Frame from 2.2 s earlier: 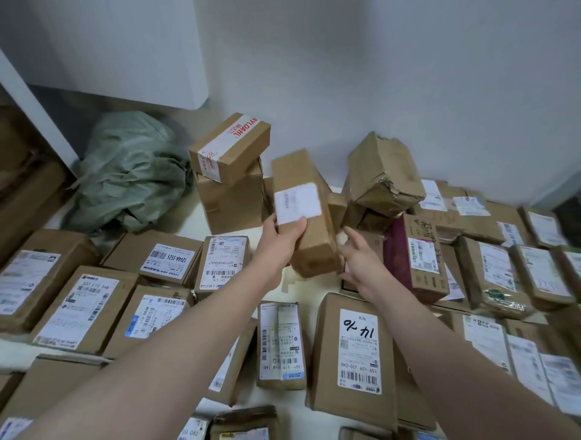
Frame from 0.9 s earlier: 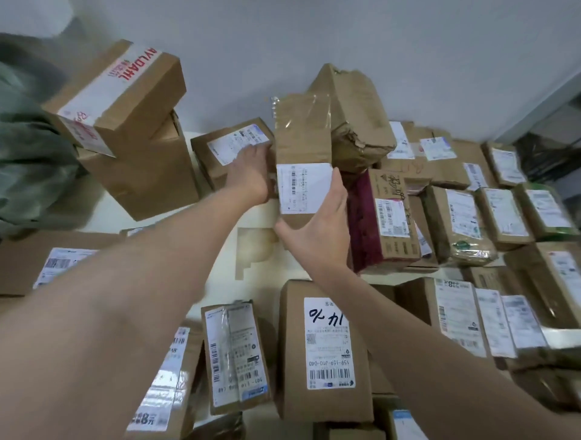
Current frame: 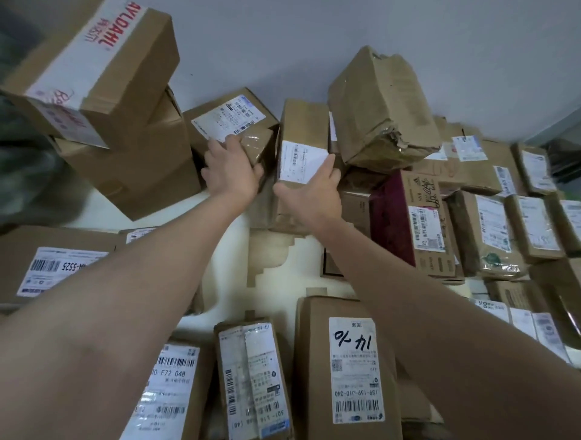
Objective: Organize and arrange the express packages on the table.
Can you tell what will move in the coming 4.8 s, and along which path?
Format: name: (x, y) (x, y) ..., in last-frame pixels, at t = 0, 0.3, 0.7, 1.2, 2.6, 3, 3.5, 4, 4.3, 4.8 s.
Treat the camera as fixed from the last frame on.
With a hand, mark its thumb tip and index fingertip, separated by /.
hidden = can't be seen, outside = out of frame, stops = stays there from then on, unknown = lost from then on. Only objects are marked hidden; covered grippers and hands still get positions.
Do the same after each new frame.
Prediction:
long narrow box with wraparound white label: (302, 159) (302, 138) (308, 136) stops
tiny brown box with white label: (257, 143) (261, 149) (253, 207) (237, 274) (224, 285) stops
brown box with blue-marked white label: (227, 122) (227, 122) (227, 122) (227, 122) (227, 122) (237, 125) (257, 134) stops
box with red-lettered AYLDAHL tape: (95, 73) (95, 73) (95, 73) (95, 73) (95, 73) (95, 73) (95, 73) (95, 73) outside (251, 93)
large brown box with square label: (136, 163) (136, 163) (136, 163) (136, 163) (113, 151) (115, 140) (104, 129) (104, 129) (104, 129) (66, 109)
left hand: (257, 162)/(234, 141) (262, 168)/(243, 143) (250, 182)/(229, 161) (195, 233)/(204, 218) (199, 197)/(193, 149) (199, 158)/(192, 129) (210, 169)/(207, 137) (91, 79)/outside (64, 56)/outside (118, 103)/(72, 61)
right hand: (277, 182)/(333, 154) (287, 155)/(304, 142) (252, 191)/(264, 155) (244, 263)/(251, 241) (246, 177)/(247, 153) (221, 156)/(216, 141) (257, 181)/(254, 160) (159, 94)/(162, 87) (162, 65)/(164, 81) (230, 126)/(259, 128)

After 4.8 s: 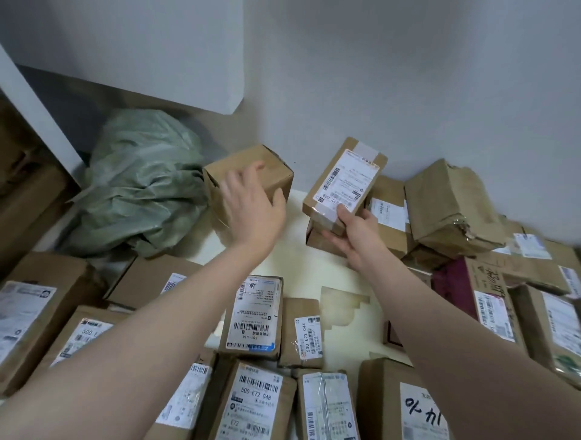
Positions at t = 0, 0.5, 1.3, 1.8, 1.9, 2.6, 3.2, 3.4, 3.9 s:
box with red-lettered AYLDAHL tape: (345, 183) (309, 203) (309, 193) (290, 202) (288, 207) (292, 215) stops
large brown box with square label: (247, 189) (252, 196) (249, 208) (237, 198) (236, 197) (242, 197) stops
crumpled taped cardboard box: (452, 209) (452, 209) (452, 209) (452, 209) (452, 209) (452, 209) (456, 205) (474, 198) (460, 200)
left hand: (277, 188)/(258, 163) (271, 197)/(223, 140) (241, 241)/(232, 207) (248, 234)/(243, 202) (257, 236)/(257, 208) (326, 275)/(326, 234) (446, 243)/(432, 213) (460, 230)/(436, 214) (441, 218)/(412, 227)
right hand: (334, 207)/(349, 209) (321, 213)/(317, 219) (327, 207)/(327, 213) (305, 223)/(303, 226) (300, 227)/(295, 230) (379, 266)/(375, 254) (484, 231)/(496, 242) (508, 221)/(508, 225) (489, 250)/(514, 251)

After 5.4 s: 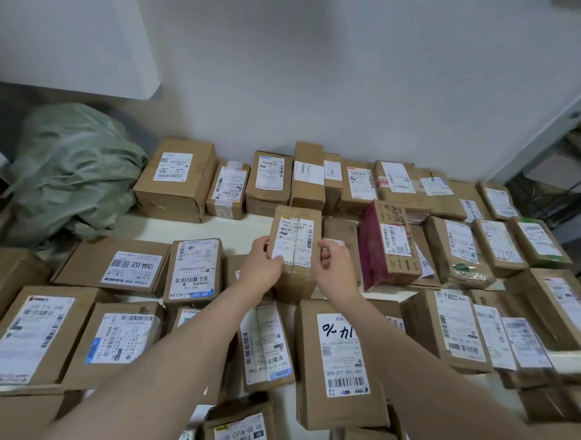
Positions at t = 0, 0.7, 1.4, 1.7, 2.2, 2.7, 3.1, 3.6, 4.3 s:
tiny brown box with white label: (234, 270) (238, 279) (265, 244) (274, 247) stops
crumpled taped cardboard box: (294, 249) (306, 246) stops
small box with blue-edged label: (194, 269) (201, 262) (219, 252) (215, 250) (224, 248) (229, 247) (234, 244) (230, 236) (231, 241)
flat box labelled 12V4A-5525: (113, 266) (113, 266) (118, 268) (130, 266) (160, 250) (167, 249) (181, 236) (168, 232) (168, 234)
brown box with 8-yuan shipping label: (189, 319) (189, 319) (189, 319) (189, 319) (189, 319) (189, 319) (189, 319) (189, 319) (211, 329)
left hand: (278, 258)/(270, 237) (226, 281)/(189, 242) (163, 246)/(134, 235) (160, 269)/(133, 252) (147, 253)/(118, 247) (148, 260)/(133, 246) (157, 239)/(162, 235) (191, 256)/(182, 235) (244, 312)/(199, 281)
right hand: (313, 252)/(315, 241) (249, 282)/(248, 264) (246, 266)/(251, 237) (191, 263)/(186, 243) (195, 272)/(197, 243) (202, 266)/(202, 246) (200, 265)/(206, 232) (217, 265)/(225, 235) (256, 381)/(246, 302)

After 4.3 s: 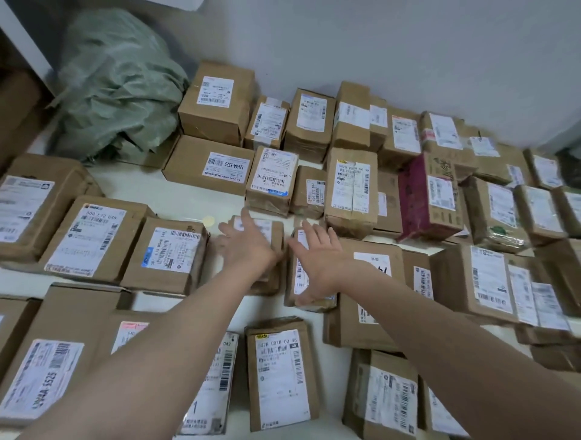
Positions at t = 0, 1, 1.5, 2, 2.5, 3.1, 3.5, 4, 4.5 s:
brown box with 8-yuan shipping label: (254, 252) (272, 246) stops
brown box with blue-striped label: (168, 255) (171, 251) (208, 233) (218, 234) stops
brown box labelled 500 E72 048: (93, 239) (109, 233) (142, 220) (144, 220) (147, 223) stops
bulky taped brown box: (35, 207) (35, 207) (35, 207) (59, 201) (59, 208) (62, 215) stops
brown box with red-cornered label: (132, 340) (132, 340) (132, 340) (132, 340) (132, 340) (149, 362) (190, 332) (196, 331) (196, 331)
small box with label marked 1: (213, 386) (213, 386) (213, 386) (213, 386) (213, 386) (213, 386) (250, 349) (258, 346) (258, 346)
brown box with yellow-cornered label: (281, 375) (281, 375) (281, 375) (281, 375) (281, 375) (286, 369) (307, 349) (311, 353) (311, 353)
flat box labelled 12V4A-5525: (54, 358) (54, 358) (54, 358) (54, 358) (54, 358) (54, 358) (54, 358) (65, 356) (115, 327)
flat box with QR label marked S: (11, 327) (11, 327) (11, 327) (11, 327) (11, 327) (11, 327) (11, 327) (11, 327) (51, 310)
left hand: (284, 242)/(242, 209) (125, 230)/(94, 221) (109, 203)/(88, 177) (68, 239)/(63, 199) (115, 264)/(77, 219) outside/(159, 336) (193, 412)/(196, 321) (62, 327)/(10, 292) (42, 347)/outside
right hand: (295, 301)/(287, 232) (175, 288)/(168, 227) (165, 261)/(184, 203) (125, 264)/(128, 221) (148, 304)/(164, 253) (230, 388)/(262, 354) (262, 379)/(287, 356) (90, 371)/(98, 336) (78, 395)/(66, 341)

